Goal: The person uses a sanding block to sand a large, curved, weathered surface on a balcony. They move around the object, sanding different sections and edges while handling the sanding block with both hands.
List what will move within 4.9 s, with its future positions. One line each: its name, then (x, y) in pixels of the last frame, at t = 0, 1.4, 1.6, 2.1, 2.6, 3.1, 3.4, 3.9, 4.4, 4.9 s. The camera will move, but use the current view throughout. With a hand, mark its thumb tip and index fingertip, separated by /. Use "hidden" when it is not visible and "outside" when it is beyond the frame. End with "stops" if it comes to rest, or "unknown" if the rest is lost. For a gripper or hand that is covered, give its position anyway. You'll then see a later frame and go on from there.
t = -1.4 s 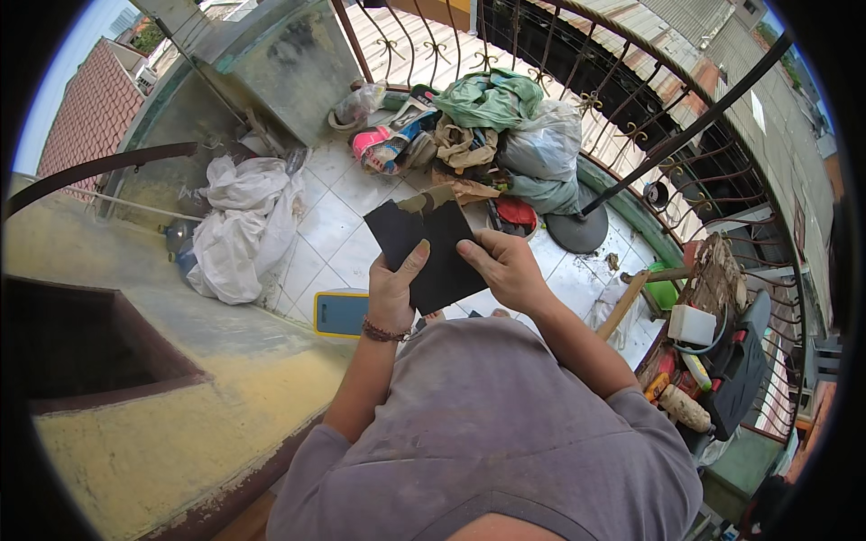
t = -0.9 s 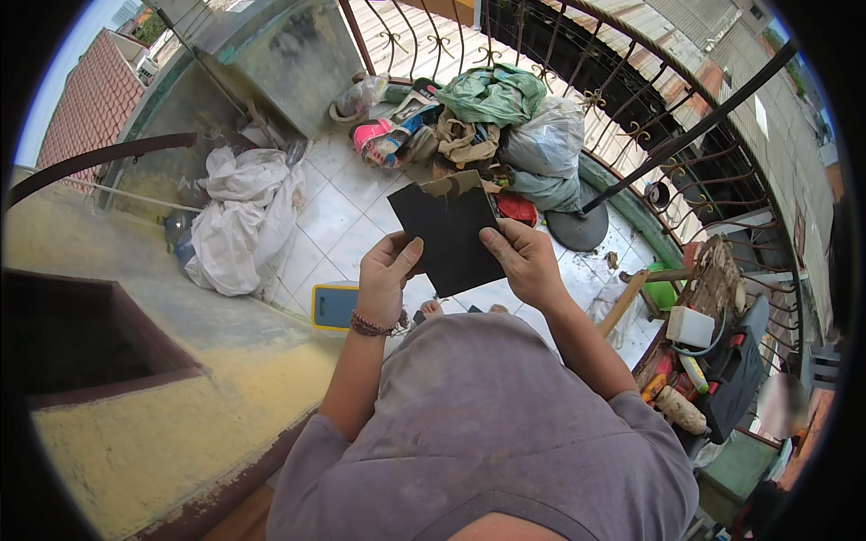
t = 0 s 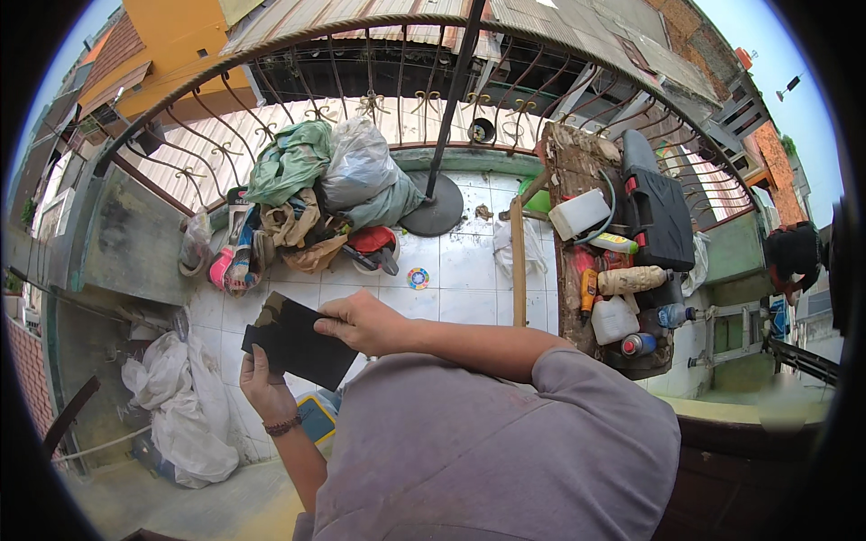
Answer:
black sandpaper sheet: (300, 341) (298, 338) (296, 341) (300, 358) (300, 374) (299, 373) (302, 371) (296, 360) stops
left hand: (254, 347)/(259, 340) (290, 360)/(305, 364) (290, 365)/(301, 361) (290, 380)/(297, 376) (296, 390)/(300, 388) (299, 396)/(307, 398) (299, 394)/(310, 397) (307, 389)/(316, 394) (312, 398)/(327, 402) (293, 378)/(298, 365)
right hand: (320, 329)/(321, 325) (315, 326)/(329, 330) (312, 329)/(322, 329) (313, 346)/(326, 346) (308, 365)/(313, 360) (312, 362)/(315, 358) (315, 361)/(318, 357) (311, 351)/(315, 347) (315, 351)/(321, 354) (322, 351)/(327, 351)

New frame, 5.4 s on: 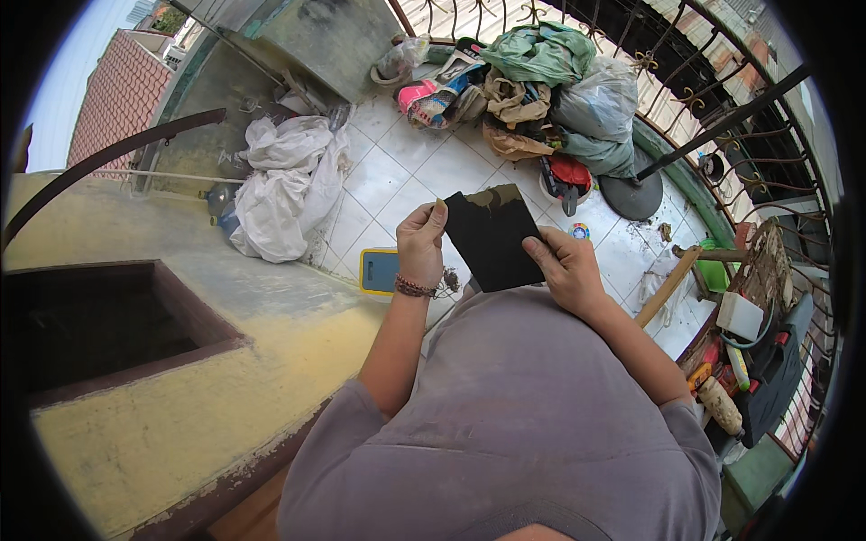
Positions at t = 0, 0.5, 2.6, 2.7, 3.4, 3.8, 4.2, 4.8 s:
black sandpaper sheet: (494, 238) (473, 244) (390, 194) (392, 189) (353, 140) (391, 148) (405, 170) (399, 168)
left hand: (439, 205)/(452, 208) (407, 214)/(424, 226) (388, 219)/(396, 221) (387, 213)/(395, 216) (368, 146)/(370, 155) (394, 152)/(394, 161) (402, 170)/(396, 178) (398, 169)/(395, 176)
right hand: (527, 244)/(525, 239) (504, 244)/(505, 241) (473, 220)/(478, 218) (475, 213)/(480, 211) (474, 79)/(479, 87) (455, 116)/(460, 125) (441, 105)/(459, 109) (439, 120)/(450, 120)

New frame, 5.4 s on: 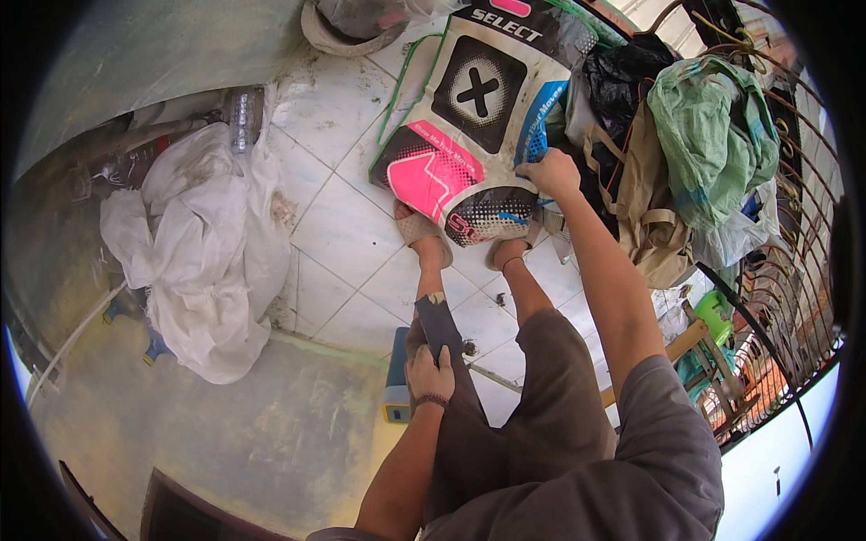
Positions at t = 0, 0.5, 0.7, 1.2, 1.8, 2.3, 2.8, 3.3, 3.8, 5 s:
black sandpaper sheet: (438, 326) (426, 331) (427, 334) (436, 330) (403, 330) (404, 334) (424, 326) (424, 320) (368, 335) (424, 245)
printed dance mat: (471, 124) (392, 175) (278, 216) (153, 287) (328, 191) (322, 182) stops
clear plastic bag of trash: (368, 14) (368, 14) (368, 14) (368, 14) (368, 14) (368, 14) outside (268, 18) (323, 133) (589, 423)
left hand: (443, 348)/(434, 348) (431, 348)/(424, 346) (432, 344)/(425, 344) (442, 339)/(443, 335) (413, 348)/(412, 347) (424, 350)/(419, 346) (447, 339)/(440, 339) (444, 332)/(443, 334) (384, 347)/(380, 346) (421, 285)/(396, 255)
right hand: (519, 174)/(544, 167) (434, 244)/(436, 235) (390, 270)/(394, 256) (273, 298)/(276, 278) (412, 219)/(420, 218) (439, 33)/(490, 14) (425, 4)/(437, 5) (353, 24)/(353, 14) (442, 177)/(432, 161) (568, 442)/(570, 437)

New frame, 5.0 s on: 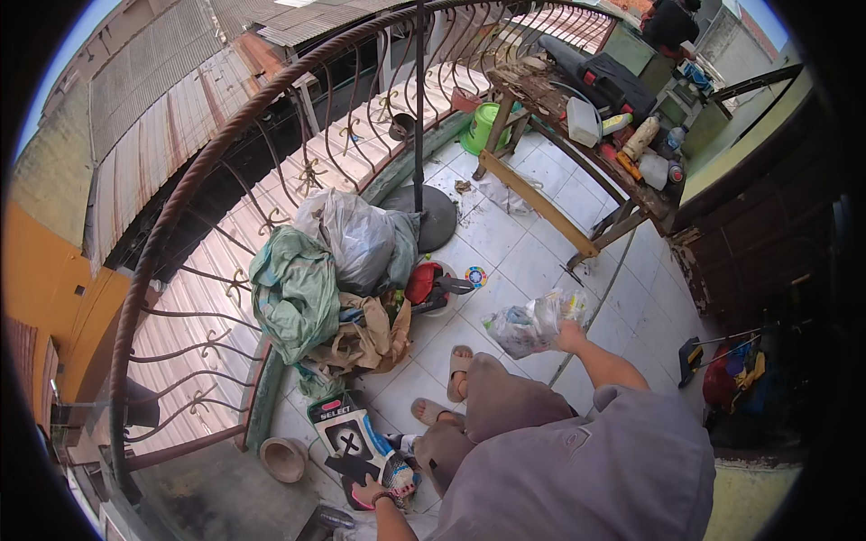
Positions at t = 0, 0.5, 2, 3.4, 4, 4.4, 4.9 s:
black sandpaper sheet: (352, 469) (358, 364) hidden (628, 144) (630, 102) (602, 133) (627, 112)
clear plastic bag of trash: (534, 323) (608, 358) (703, 315) (667, 117) (637, 107) (626, 135) (637, 130)
left hand: (370, 473)/(358, 479) (368, 377)/(349, 380) (612, 316)/(601, 318) (632, 146)/(627, 145) (619, 94)/(620, 100) (600, 128)/(598, 133) (620, 111)/(617, 114)
right hand: (555, 338)/(556, 333) (613, 373)/(613, 371) (707, 319)/(705, 321) (664, 133)/(664, 135) (642, 109)/(642, 110) (632, 117)/(632, 118) (633, 97)/(632, 98)

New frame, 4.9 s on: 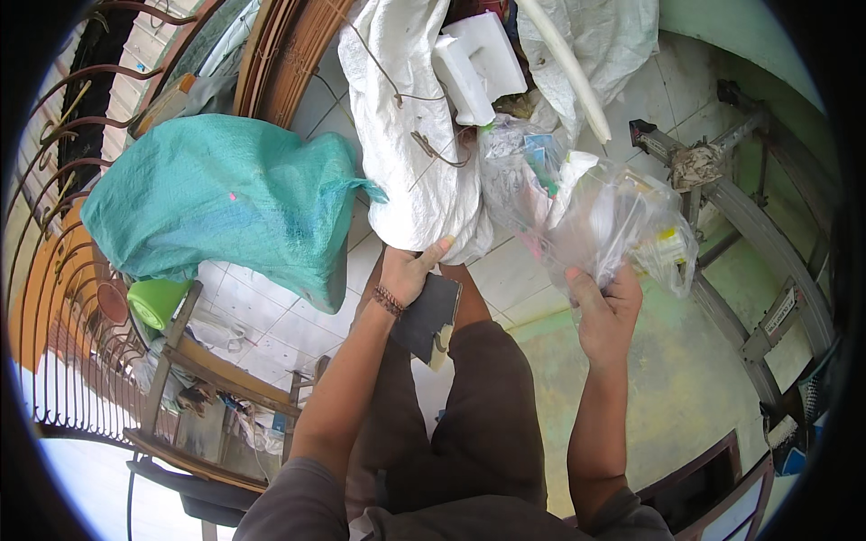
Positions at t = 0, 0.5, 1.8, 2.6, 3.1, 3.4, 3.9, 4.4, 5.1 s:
black sandpaper sheet: (428, 319) (397, 425) (378, 438) (415, 474) (449, 454) (393, 474) (323, 491) (274, 484) (223, 453)
clear plastic bag of trash: (585, 206) (467, 37) hidden hidden hidden hidden hidden hidden hidden
white woven sack with scraps: (467, 101) (455, 109) (534, 78) (534, 78) (534, 78) (534, 78) (534, 78) (534, 78) hidden
left hand: (450, 242)/(440, 231) (399, 285)/(411, 302) (343, 435)/(357, 431) (401, 478)/(407, 472) (445, 459)/(444, 452) (442, 458)/(451, 453) (321, 496)/(324, 490) (273, 487)/(273, 482) (239, 454)/(244, 449)
right hand: (575, 267)/(579, 244) (468, 85)/(486, 43) (571, 352)/(574, 338) (339, 432)/(337, 418) (364, 504)/(362, 495) (350, 496)/(347, 488) (314, 497)/(311, 489) (270, 486)/(266, 474) (220, 455)/(221, 450)

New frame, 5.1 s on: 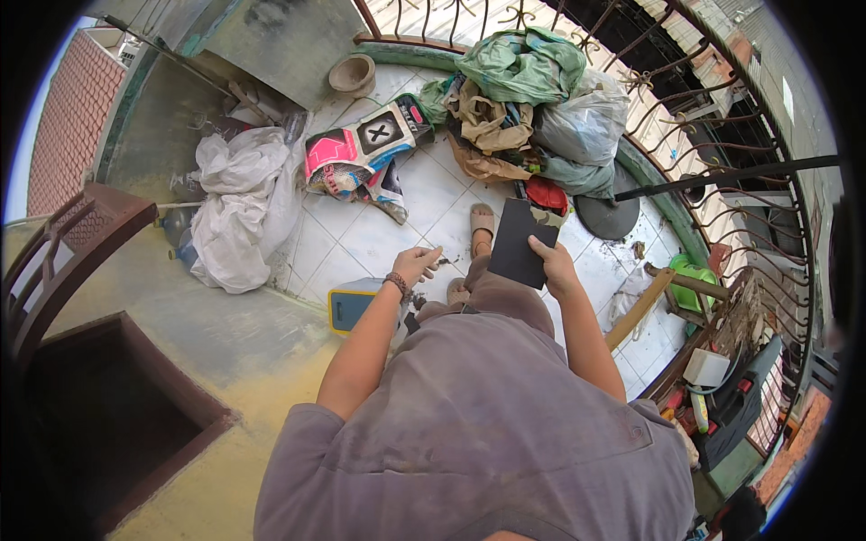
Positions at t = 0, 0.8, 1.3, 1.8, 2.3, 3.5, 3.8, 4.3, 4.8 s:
black sandpaper sheet: (526, 243) (492, 142) (394, 95) (389, 92) (419, 111) (430, 145) (425, 159) (440, 177) (438, 105)
printed dance mat: (365, 149) (365, 149) (366, 147) (353, 133) (343, 113) (375, 140) stops
round stone bowl: (352, 76) (352, 76) (352, 76) (377, 73) (403, 84) hidden hidden hidden hidden
left hand: (436, 250)/(431, 258) (351, 202)/(352, 221) (353, 191)/(343, 222) (340, 185)/(332, 192) (329, 161)/(315, 176) (389, 171)/(375, 167) (408, 158)/(392, 146) (388, 166)/(380, 156) (327, 190)/(324, 185)
right hand: (532, 235)/(527, 236) (491, 134)/(499, 136) (399, 91)/(398, 90) (393, 88)/(394, 85) (424, 106)/(426, 107) (429, 145)/(434, 143) (424, 159)/(429, 160) (439, 174)/(447, 177) (436, 112)/(442, 107)

